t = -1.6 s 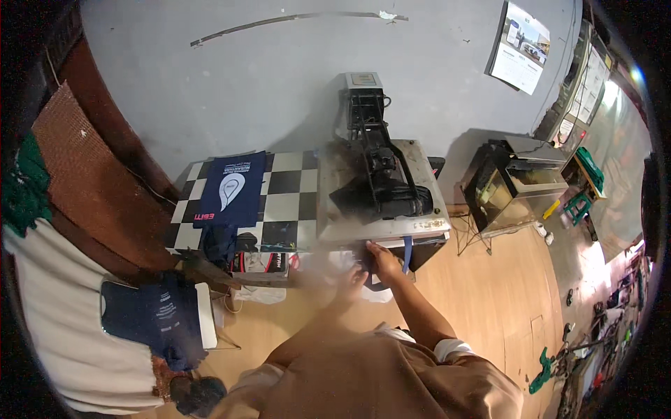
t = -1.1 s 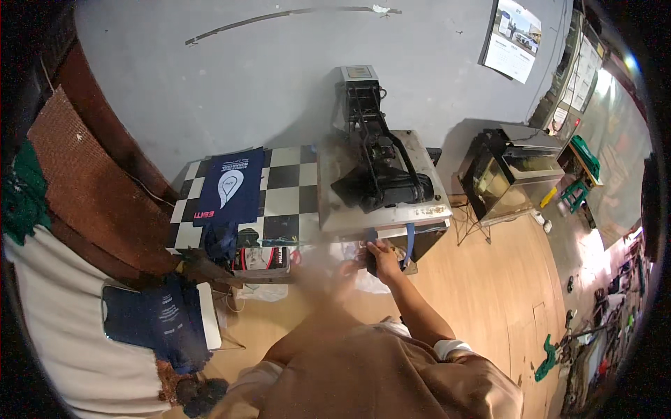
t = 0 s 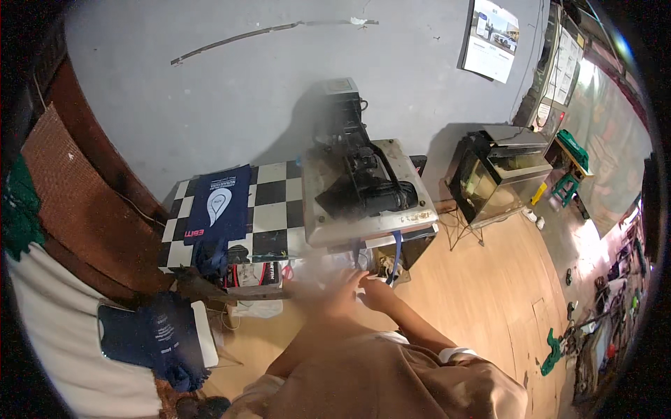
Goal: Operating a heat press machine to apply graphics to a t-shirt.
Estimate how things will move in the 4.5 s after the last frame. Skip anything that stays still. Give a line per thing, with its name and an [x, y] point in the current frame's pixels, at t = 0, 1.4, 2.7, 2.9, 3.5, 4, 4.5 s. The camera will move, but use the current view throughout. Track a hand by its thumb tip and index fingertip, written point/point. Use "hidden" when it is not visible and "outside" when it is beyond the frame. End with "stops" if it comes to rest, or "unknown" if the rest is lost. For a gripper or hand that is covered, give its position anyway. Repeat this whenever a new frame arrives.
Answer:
navy tote bag with blue straps: [377, 260] [389, 247] [388, 256] [388, 257] [388, 252] stops
left hand: [353, 293]/[368, 272] [376, 281]/[378, 273] [391, 282]/[388, 277] [385, 279]/[385, 271] [382, 246]/[382, 245] [394, 247]/[397, 248] [395, 268]/[394, 266]
right hand: [360, 296]/[358, 284] [391, 273]/[390, 270] [393, 239]/[389, 243] [391, 243]/[387, 249] [389, 264]/[385, 261] [399, 258]/[393, 253] [390, 254]/[389, 253]

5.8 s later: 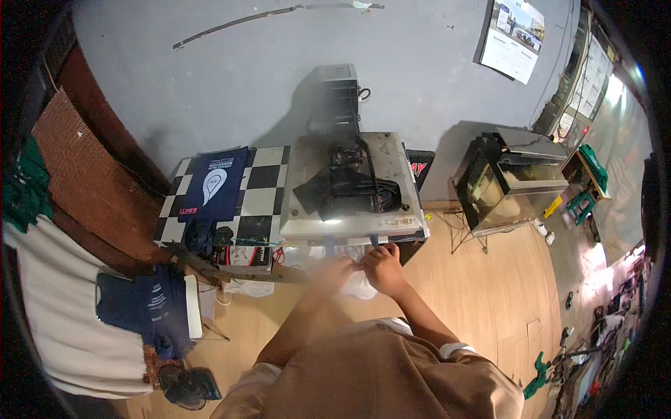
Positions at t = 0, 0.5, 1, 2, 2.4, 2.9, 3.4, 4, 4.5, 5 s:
left hand: [353, 274]/[353, 265] [337, 269]/[338, 265] [344, 283]/[346, 273] [325, 279]/[334, 271] [327, 273]/[335, 263] [331, 255]/[328, 247] [337, 257]/[341, 257] [341, 286]/[343, 280] [333, 269]/[330, 257] [332, 284]/[343, 272]
right hand: [366, 269]/[366, 265] [380, 266]/[380, 258] [354, 278]/[354, 273] [348, 290]/[348, 286] [345, 280]/[342, 274] [339, 283]/[340, 282] [348, 259]/[343, 256] [337, 246]/[328, 249] [335, 265]/[330, 265] [332, 286]/[328, 280]

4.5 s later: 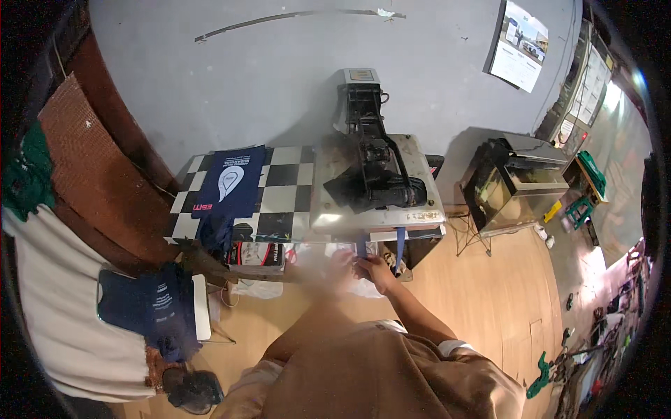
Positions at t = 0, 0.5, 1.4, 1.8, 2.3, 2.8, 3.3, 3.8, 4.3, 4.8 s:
navy tote bag with blue straps: [382, 247] [384, 249] [386, 248] [384, 247] [385, 245] [393, 236] [400, 236] [399, 240] [399, 236] [398, 241]
left hand: [356, 264]/[352, 253] [358, 278]/[370, 265] [346, 279]/[351, 268] [355, 282]/[359, 264] [361, 278]/[364, 273] [355, 279]/[357, 269] [382, 270]/[382, 259] [383, 276]/[382, 261] [392, 249]/[388, 244] [390, 265]/[387, 260]
right hand: [357, 260]/[352, 261] [357, 280]/[353, 275] [382, 277]/[382, 274] [380, 274]/[381, 270] [384, 273]/[382, 268] [397, 257]/[398, 252] [397, 260]/[397, 256] [399, 244]/[400, 238] [398, 241]/[397, 243] [394, 255]/[395, 256]

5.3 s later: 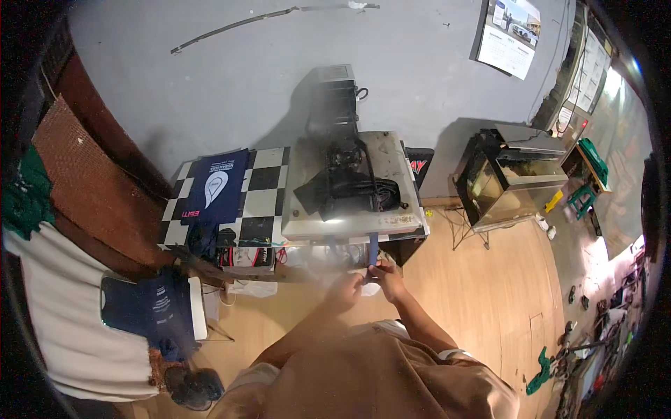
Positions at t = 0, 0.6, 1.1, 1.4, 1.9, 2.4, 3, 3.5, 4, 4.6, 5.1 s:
heat press lid with black lever handle: [352, 190] [352, 190] [352, 190] [352, 190] [351, 187] [354, 188] [353, 193] [354, 194] [347, 128] [338, 24] outside
left hand: [359, 285]/[362, 279] [334, 276]/[336, 268] [333, 268]/[341, 254] [344, 232]/[346, 205] [346, 211]/[351, 192] [345, 207]/[349, 203] [343, 209]/[348, 201] [348, 208]/[347, 202] [331, 131]/[338, 123] [324, 26]/[329, 9] outside
right hand: [372, 269]/[375, 266] [385, 262]/[383, 259] [388, 248]/[390, 237] [366, 224]/[366, 200] [361, 207]/[360, 194] [356, 205]/[360, 199] [354, 204]/[358, 201] [357, 203]/[360, 202] [349, 131]/[352, 119] [343, 20]/[341, 11] outside

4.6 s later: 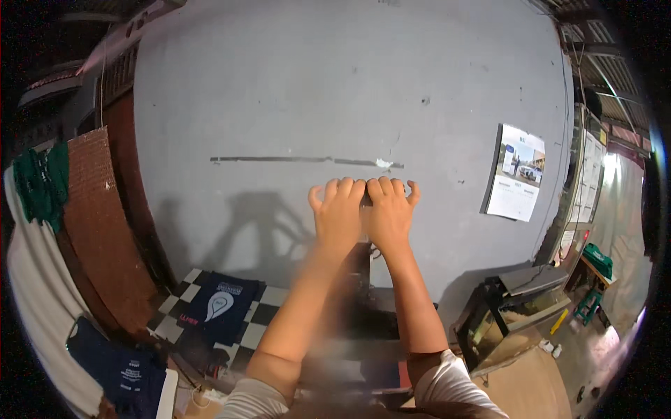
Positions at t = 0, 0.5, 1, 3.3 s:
heat press lid with black lever handle: [365, 194] [365, 142] [361, 131] [357, 267]
left hand: [353, 203]/[361, 187] [355, 151]/[360, 131] [353, 142]/[359, 121] [308, 367]/[303, 355]
right hand: [371, 199]/[371, 190] [365, 148]/[369, 137] [369, 143]/[366, 124] [356, 367]/[357, 354]

